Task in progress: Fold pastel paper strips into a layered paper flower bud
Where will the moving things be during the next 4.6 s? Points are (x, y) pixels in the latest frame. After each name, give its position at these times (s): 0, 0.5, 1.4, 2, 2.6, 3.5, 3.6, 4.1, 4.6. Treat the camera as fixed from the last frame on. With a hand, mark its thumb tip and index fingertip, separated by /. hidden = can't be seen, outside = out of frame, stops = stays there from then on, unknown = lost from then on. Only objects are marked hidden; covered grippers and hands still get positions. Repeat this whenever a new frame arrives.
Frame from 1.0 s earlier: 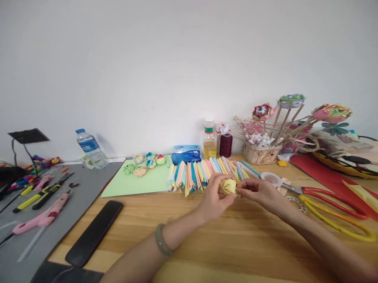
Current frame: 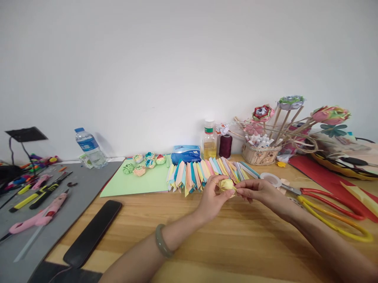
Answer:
yellow layered paper flower bud: (227, 186) (229, 187) (229, 185) (229, 186) (229, 186) (230, 186) (230, 187) (230, 188) (231, 196)
left hand: (233, 191)/(230, 179) (236, 193)/(233, 178) (234, 190)/(232, 176) (230, 187)/(231, 176) (231, 188)/(233, 177) (233, 192)/(234, 180) (233, 191)/(233, 180) (233, 190)/(233, 180) (222, 178)/(237, 192)

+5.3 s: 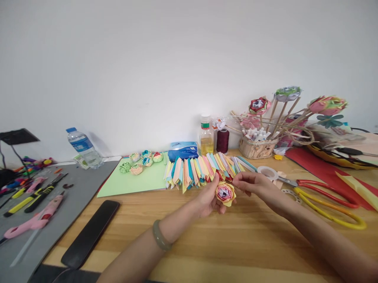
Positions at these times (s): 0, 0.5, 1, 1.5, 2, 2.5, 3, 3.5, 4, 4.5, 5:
yellow layered paper flower bud: (225, 193) (226, 190) (222, 180) (222, 183) (226, 179) stops
left hand: (216, 173)/(236, 192) (220, 173)/(231, 183) (233, 190)/(227, 169) (231, 192)/(224, 173) (231, 185)/(226, 170) (230, 186)/(222, 169) (229, 184)/(221, 171) stops
right hand: (233, 181)/(234, 187) (232, 185)/(233, 187) (235, 180)/(233, 182) (229, 186)/(227, 186) (232, 184)/(234, 187) (231, 183)/(231, 186) (232, 182)/(230, 184) (233, 183)/(232, 188) (232, 185)/(231, 184) (234, 178)/(234, 188) (233, 183)/(232, 187)

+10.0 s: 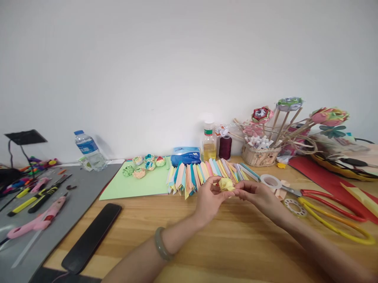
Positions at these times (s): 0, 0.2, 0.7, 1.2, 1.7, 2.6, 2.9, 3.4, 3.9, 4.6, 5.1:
yellow layered paper flower bud: (226, 186) (227, 186) (228, 185) (228, 186) (229, 191) (227, 206) (226, 207) (224, 204) (229, 191) (228, 184) (225, 183)
left hand: (234, 193)/(224, 181) (233, 192)/(223, 180) (234, 193)/(225, 180) (234, 193)/(225, 181) (226, 184)/(227, 185) (223, 181)/(235, 201) (226, 184)/(238, 208) (214, 179)/(240, 202) (220, 179)/(231, 185) (232, 192)/(226, 172) (233, 195)/(225, 174)
right hand: (233, 189)/(235, 195) (234, 189)/(235, 196) (233, 193)/(236, 196) (233, 194)/(237, 197) (238, 187)/(236, 188) (231, 195)/(233, 202) (231, 197)/(238, 206) (232, 195)/(235, 201) (241, 179)/(246, 189) (236, 188)/(235, 190) (234, 189)/(233, 188)

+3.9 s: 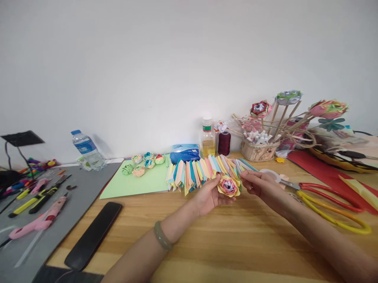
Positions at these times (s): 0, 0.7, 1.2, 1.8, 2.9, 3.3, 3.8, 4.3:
yellow layered paper flower bud: (229, 186) (227, 179) (224, 179) (225, 180) (226, 180) (226, 181) stops
left hand: (219, 175)/(231, 181) (231, 188)/(225, 167) (233, 190)/(224, 169) (232, 188)/(225, 168) (231, 187)/(226, 171) (232, 188)/(226, 171) (233, 190)/(228, 173) (234, 191)/(228, 173)
right hand: (240, 174)/(245, 184) (235, 183)/(234, 185) (233, 185)/(233, 183) (230, 185)/(235, 189) (237, 184)/(233, 183) (236, 187)/(232, 185) (234, 186)/(234, 191) (235, 189)/(236, 192)

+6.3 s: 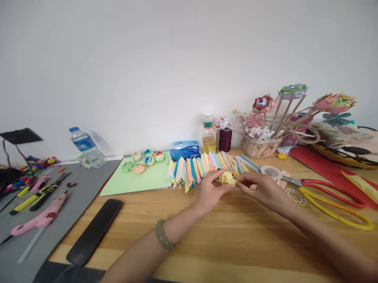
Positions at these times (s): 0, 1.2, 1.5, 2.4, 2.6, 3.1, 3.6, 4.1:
yellow layered paper flower bud: (228, 178) (229, 179) (230, 180) (230, 181) (233, 178) (233, 189) (230, 183) (227, 182)
left hand: (234, 186)/(229, 170) (234, 186)/(230, 170) (235, 187)/(232, 171) (235, 188)/(232, 171) (237, 188)/(236, 171) (231, 180)/(237, 185) (238, 189)/(234, 178) (228, 184)/(232, 179)
right hand: (236, 185)/(235, 188) (237, 184)/(237, 190) (236, 187)/(240, 190) (232, 191)/(241, 193) (234, 182)/(242, 191) (238, 181)/(231, 179) (237, 178)/(238, 180) (237, 181)/(238, 187)

